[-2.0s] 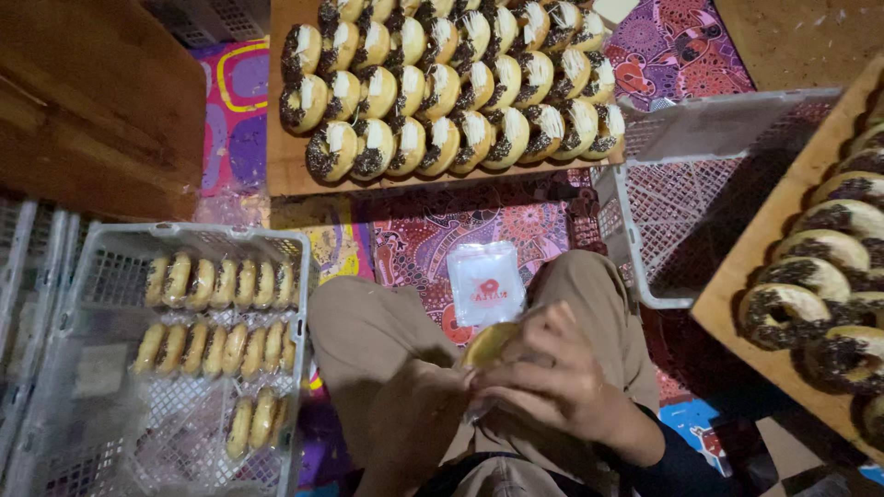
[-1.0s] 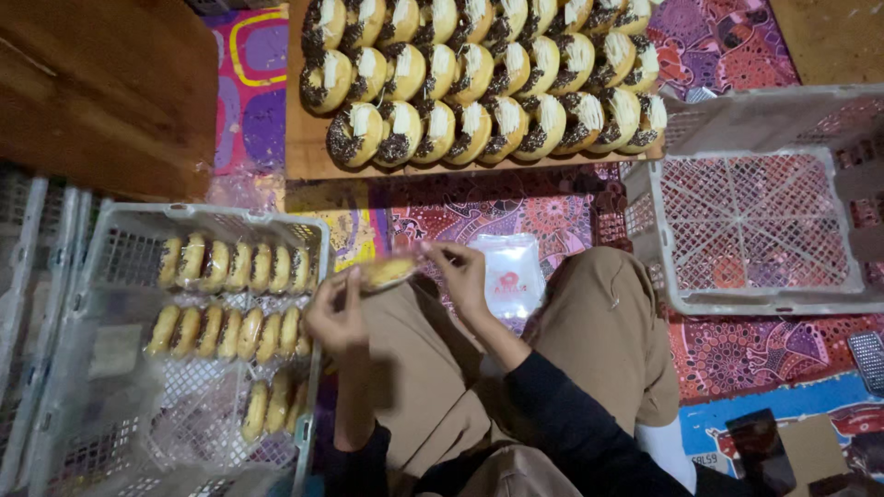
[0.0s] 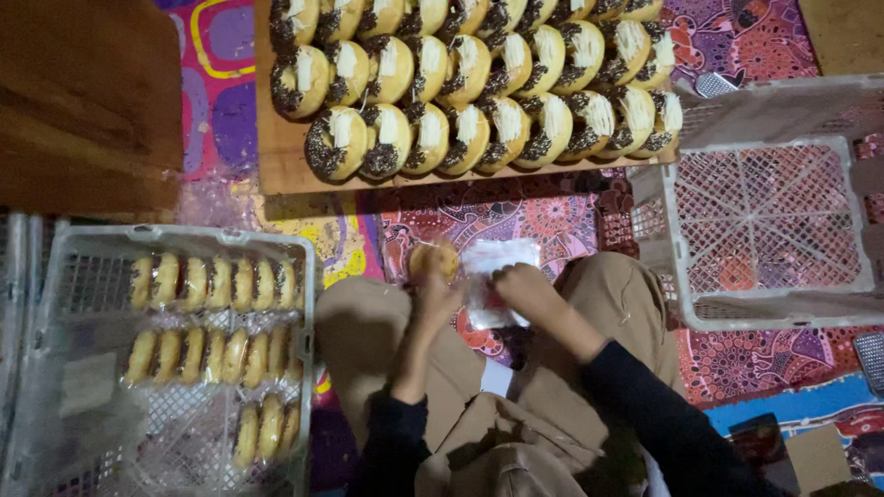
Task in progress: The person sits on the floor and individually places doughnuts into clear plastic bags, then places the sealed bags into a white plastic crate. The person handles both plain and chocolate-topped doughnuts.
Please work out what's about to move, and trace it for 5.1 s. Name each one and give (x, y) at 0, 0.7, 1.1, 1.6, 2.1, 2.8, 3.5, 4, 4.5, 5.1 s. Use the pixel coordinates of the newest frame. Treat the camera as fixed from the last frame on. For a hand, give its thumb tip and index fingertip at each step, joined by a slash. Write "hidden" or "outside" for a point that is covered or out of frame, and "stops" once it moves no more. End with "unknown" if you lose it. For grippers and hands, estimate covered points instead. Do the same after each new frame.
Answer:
chocolate-topped doughnut: (336, 144) (336, 144) (336, 144) (354, 199) (421, 300) (470, 330) (505, 389) (422, 398) (391, 335) (378, 297)
clear plastic bag with red logo: (495, 283) (480, 325) (278, 298) (278, 273) (391, 304) (464, 348) hidden hidden hidden hidden
left hand: (474, 275)/(449, 247) (418, 298)/(446, 266) (246, 304)/(265, 276) (240, 283)/(245, 255) (362, 316)/(366, 256) (481, 345)/(483, 293) (487, 455)/(499, 434) (394, 434)/(402, 430) (334, 297)/(341, 300) (350, 306)/(343, 316)
right hand: (505, 288)/(504, 285) (455, 345)/(453, 296) (353, 210)/(358, 106) (368, 241)/(379, 163) (439, 335)/(459, 276) (524, 353)/(526, 338) (515, 438)/(504, 414) (556, 296)/(537, 266) (417, 289)/(416, 294) (513, 292)/(520, 282)

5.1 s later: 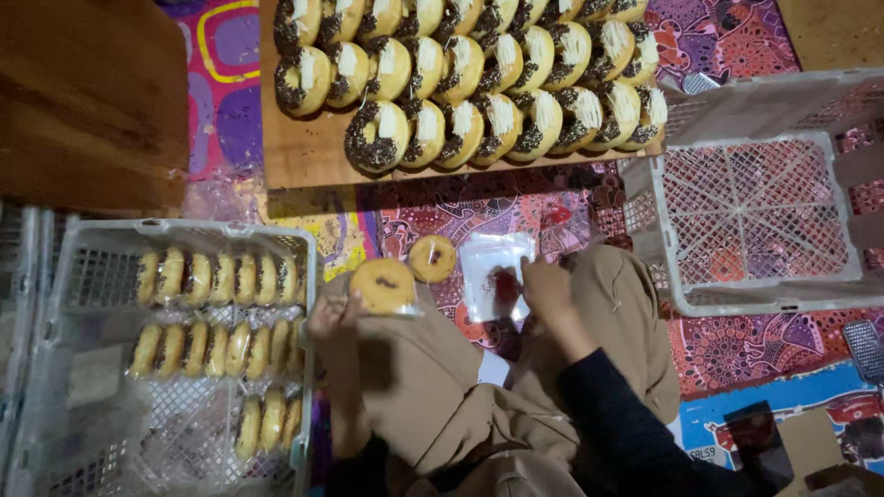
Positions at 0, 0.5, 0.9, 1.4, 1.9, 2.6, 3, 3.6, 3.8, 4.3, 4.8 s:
bagged doughnut: (432, 258) (432, 258) (432, 258) (447, 252) (457, 321) (357, 296) (373, 316) (365, 218) hidden hidden hidden
chocolate-topped doughnut: (383, 287) (414, 224) (407, 217) stops
clear plastic bag with red logo: (499, 277) (499, 277) (499, 277) (499, 277) (499, 277) (499, 277) (499, 277) (499, 277) (499, 277) (540, 299) (527, 357)
left hand: (356, 296)/(348, 306) (397, 222)/(384, 228) (427, 247)/(407, 253) (447, 251)/(439, 236) (403, 282)/(424, 272) (334, 328)/(334, 326) (351, 344)/(349, 344) (384, 221)/(359, 215) (379, 228)/(355, 218) (527, 305)/(536, 279) (525, 340)/(505, 345)
right hand: (516, 284)/(523, 274) (453, 299)/(438, 282) (523, 266)/(523, 249) (506, 301)/(477, 261) (492, 297)/(488, 298) (414, 285)/(413, 287) (407, 315)/(419, 312) (572, 247)/(589, 224) (566, 238)/(576, 242) (559, 290)/(556, 275) (529, 314)/(569, 283)

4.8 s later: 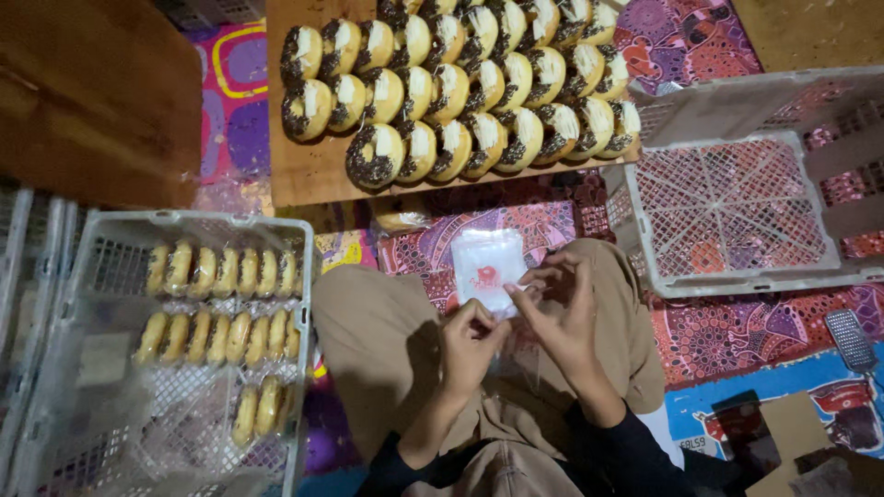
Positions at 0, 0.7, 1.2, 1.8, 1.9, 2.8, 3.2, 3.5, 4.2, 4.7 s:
chocolate-topped doughnut: (374, 156) (374, 156) (374, 156) (374, 156) (374, 156) (365, 163) (363, 165) (400, 246) (463, 279) (475, 295)
clear plastic bag with red logo: (511, 338) (515, 379) (482, 338) (512, 293) (474, 281) (306, 260) (311, 263) (328, 260) (403, 271) (409, 272)
left hand: (509, 323)/(490, 328) (488, 342)/(496, 337) (462, 318)/(486, 324) (501, 338)/(497, 295) (429, 313)/(418, 255) (256, 258)/(277, 234) (256, 269)/(280, 242) (279, 279)/(295, 235) (373, 286)/(384, 241) (399, 292)/(383, 246)
right hand: (509, 291)/(544, 260) (511, 341)/(505, 292) (490, 363)/(479, 344) (483, 288)/(476, 249) (469, 297)/(456, 254) (376, 189)/(369, 116) (377, 199)/(362, 118) (408, 275)/(411, 198) (462, 308)/(480, 251) (477, 324)/(490, 271)

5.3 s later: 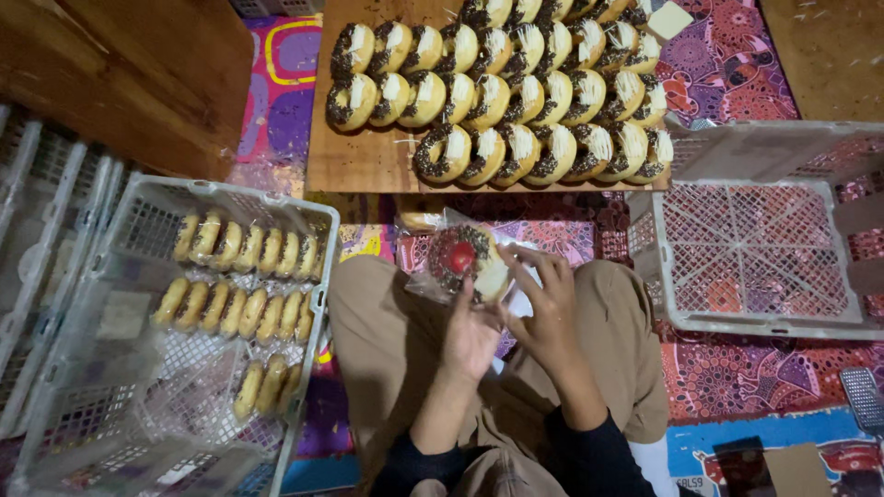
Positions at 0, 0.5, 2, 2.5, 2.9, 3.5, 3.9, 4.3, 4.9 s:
chocolate-topped doughnut: (468, 264) (514, 316) (423, 374) (390, 312) (426, 220) (419, 215) stops
chocolate-topped doughnut: (442, 155) (442, 155) (442, 155) (442, 155) (442, 155) (442, 155) (442, 155) (442, 155) (448, 206)
clear plastic bag with red logo: (505, 280) (505, 280) (505, 280) (505, 280) (505, 280) (495, 279) (529, 284) (388, 289) (378, 252)
left hand: (459, 281)/(480, 266) (461, 313)/(461, 290) (376, 338)/(377, 341) (366, 335)/(361, 336) (408, 237)/(400, 247) (475, 256)/(449, 223) (514, 307)/(515, 269) (362, 269)/(375, 266) (326, 249)/(362, 222)
right hand: (497, 304)/(508, 251) (512, 348)/(506, 332) (441, 329)/(455, 337) (418, 319)/(424, 323) (500, 266)/(506, 258) (506, 283)/(509, 278) (510, 277)/(510, 237) (442, 284)/(430, 252) (454, 231)/(483, 184)

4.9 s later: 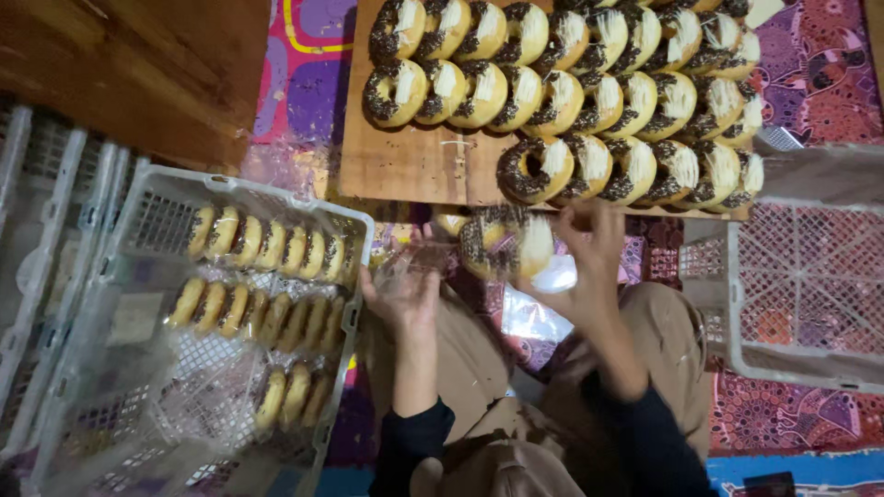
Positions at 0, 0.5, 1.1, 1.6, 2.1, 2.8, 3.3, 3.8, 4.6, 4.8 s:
chocolate-topped doughnut: (450, 221) (450, 221) (450, 221) (450, 221) (450, 221) (450, 221) (450, 221) (450, 221) (470, 315) (448, 322)
chocolate-topped doughnut: (507, 244) (524, 319) (477, 330) (521, 416) (547, 411) (465, 394) (428, 332) (451, 352) (446, 405) (446, 405)
clear plastic bag with red logo: (413, 269) (460, 302) (462, 324) hidden hidden hidden hidden hidden hidden hidden
left hand: (359, 267)/(397, 235) (431, 303)/(441, 263) (464, 337)/(489, 294) (517, 391)/(518, 375) (532, 445)/(534, 443) (427, 340)/(424, 334) (408, 353)/(401, 360) (421, 345)/(412, 347) (435, 280)/(444, 274) (408, 289)/(413, 291)
right hand: (513, 274)/(551, 224) (527, 360)/(574, 322) (521, 376)/(535, 334) (556, 448)/(547, 430) (553, 459)/(545, 437) (502, 357)/(509, 363) (459, 347)/(475, 351) (503, 283)/(487, 266) (513, 290)/(510, 290) (482, 281)/(478, 281)

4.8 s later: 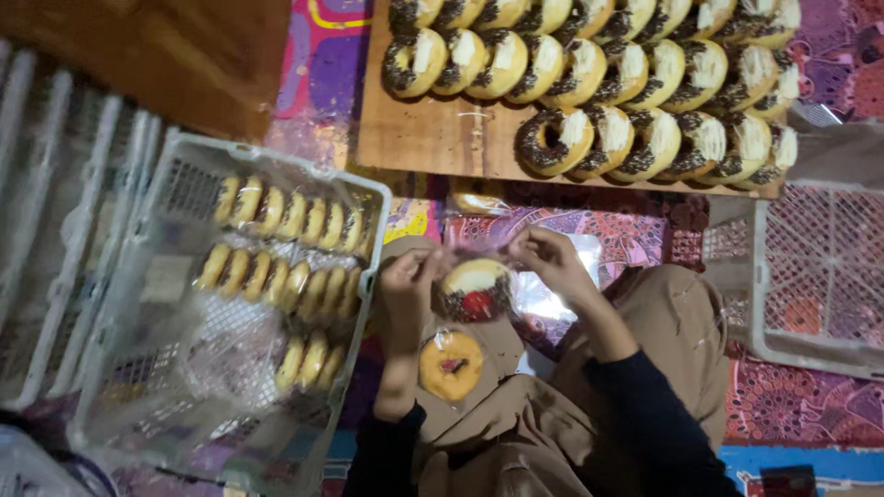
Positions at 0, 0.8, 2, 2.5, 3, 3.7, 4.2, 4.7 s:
chocolate-topped doughnut: (475, 290) (415, 299) (420, 288) (418, 295) stops
chocolate-topped doughnut: (554, 141) (554, 141) (554, 141) (554, 141) (554, 141) (565, 258) (523, 290) (555, 332)
clear plastic bag with red logo: (558, 276) (558, 276) (572, 282) (616, 314) (489, 280) (440, 238) (514, 284) (552, 333)
left hand: (439, 252)/(444, 254) (397, 334)/(393, 339) (477, 307)/(466, 269) (637, 365)/(648, 347) (484, 257)/(485, 245) (401, 246)/(439, 208) (477, 282)/(508, 240) (538, 342)/(528, 306)
right hand: (513, 249)/(509, 250) (455, 300)/(455, 298) (565, 277)/(571, 269) (604, 342)/(601, 315) (536, 368)/(500, 316) (574, 295)/(626, 240) (546, 350)/(577, 292) (622, 351)/(625, 341)

